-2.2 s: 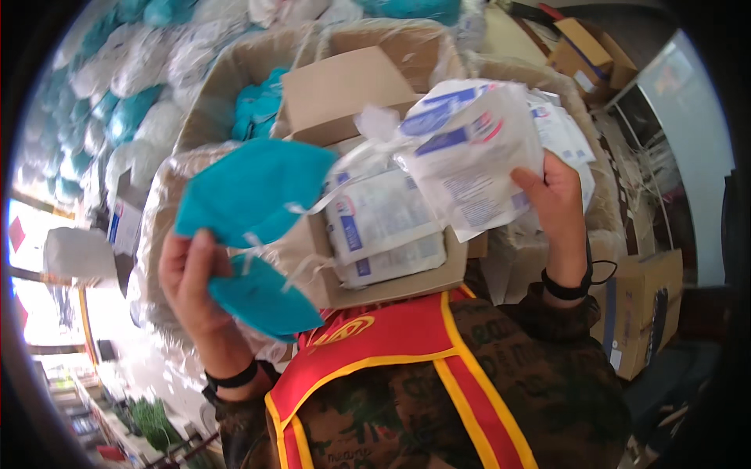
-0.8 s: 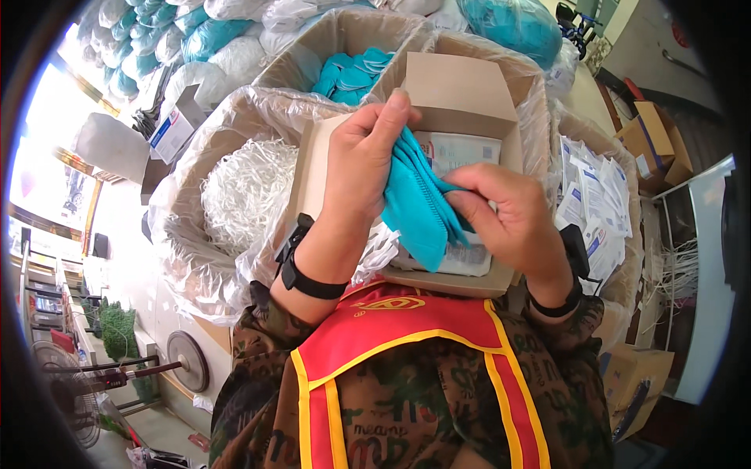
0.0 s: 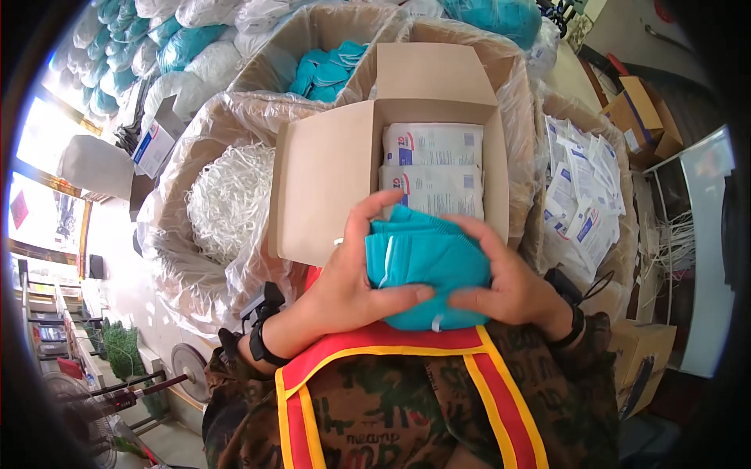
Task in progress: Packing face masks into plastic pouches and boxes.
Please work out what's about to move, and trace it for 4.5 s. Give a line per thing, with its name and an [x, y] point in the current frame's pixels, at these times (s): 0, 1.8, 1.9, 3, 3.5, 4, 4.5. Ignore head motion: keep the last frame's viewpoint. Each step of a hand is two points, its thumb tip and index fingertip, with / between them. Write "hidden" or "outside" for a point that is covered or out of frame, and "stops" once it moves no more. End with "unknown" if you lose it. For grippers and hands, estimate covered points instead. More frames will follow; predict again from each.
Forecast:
stack of teal face masks with white ear loops: [427, 267] [259, 72] [269, 69] [446, 294] [448, 295] [446, 294] [416, 281]
left hand: [425, 298]/[389, 190] [218, 121]/[332, 72] [227, 132]/[356, 94] [373, 280]/[396, 256] [377, 284]/[400, 261] [371, 287]/[402, 259] [361, 278]/[383, 236]
right hand: [453, 302]/[445, 220] [415, 233]/[412, 239] [411, 233]/[409, 239] [462, 242]/[458, 235] [456, 243]/[451, 237] [452, 247]/[454, 237] [467, 264]/[482, 253]

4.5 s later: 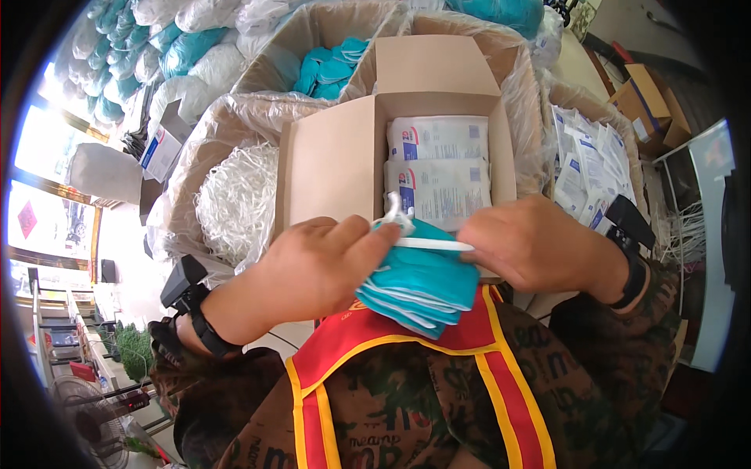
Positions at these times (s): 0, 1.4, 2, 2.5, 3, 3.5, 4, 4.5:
stack of teal face masks with white ear loops: [420, 279] [397, 290] [403, 284] [414, 287] [407, 281] [385, 281] [358, 274] [337, 260]
left hand: [365, 277]/[387, 235] [351, 267]/[393, 259] [355, 267]/[392, 259] [362, 271]/[398, 261] [357, 271]/[394, 254] [339, 261]/[358, 225] [320, 259]/[328, 228] [303, 256]/[308, 222]
right hand: [472, 262]/[487, 250] [406, 232]/[394, 209] [408, 232]/[418, 246] [415, 226]/[420, 236] [452, 240]/[456, 240] [507, 282]/[514, 280] [555, 314]/[562, 305] [567, 308]/[571, 302]

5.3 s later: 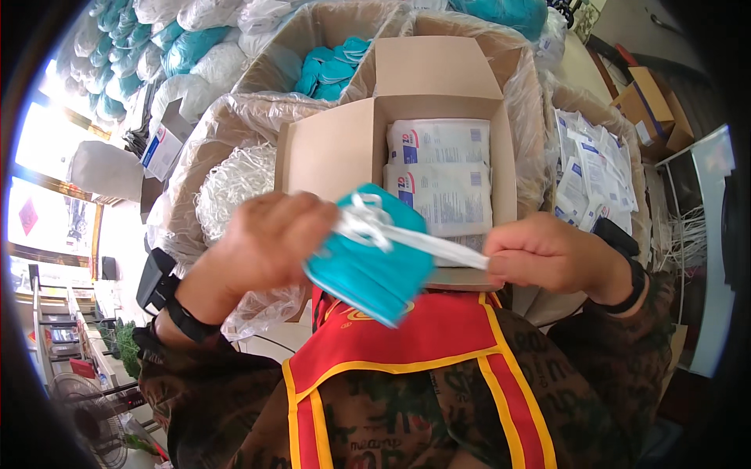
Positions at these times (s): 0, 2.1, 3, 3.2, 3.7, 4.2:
stack of teal face masks with white ear loops: [373, 254] [297, 68] [210, 74] [195, 76] [317, 160] [415, 311]
left hand: [318, 245]/[328, 215] [275, 74]/[299, 61] [204, 75]/[239, 50] [193, 82]/[222, 65] [216, 185]/[277, 158] [361, 290]/[387, 243]
right hand: [491, 273]/[499, 284] [396, 235]/[375, 264] [396, 241]/[395, 272] [410, 248]/[411, 276] [448, 214]/[446, 248] [457, 273]/[477, 276]

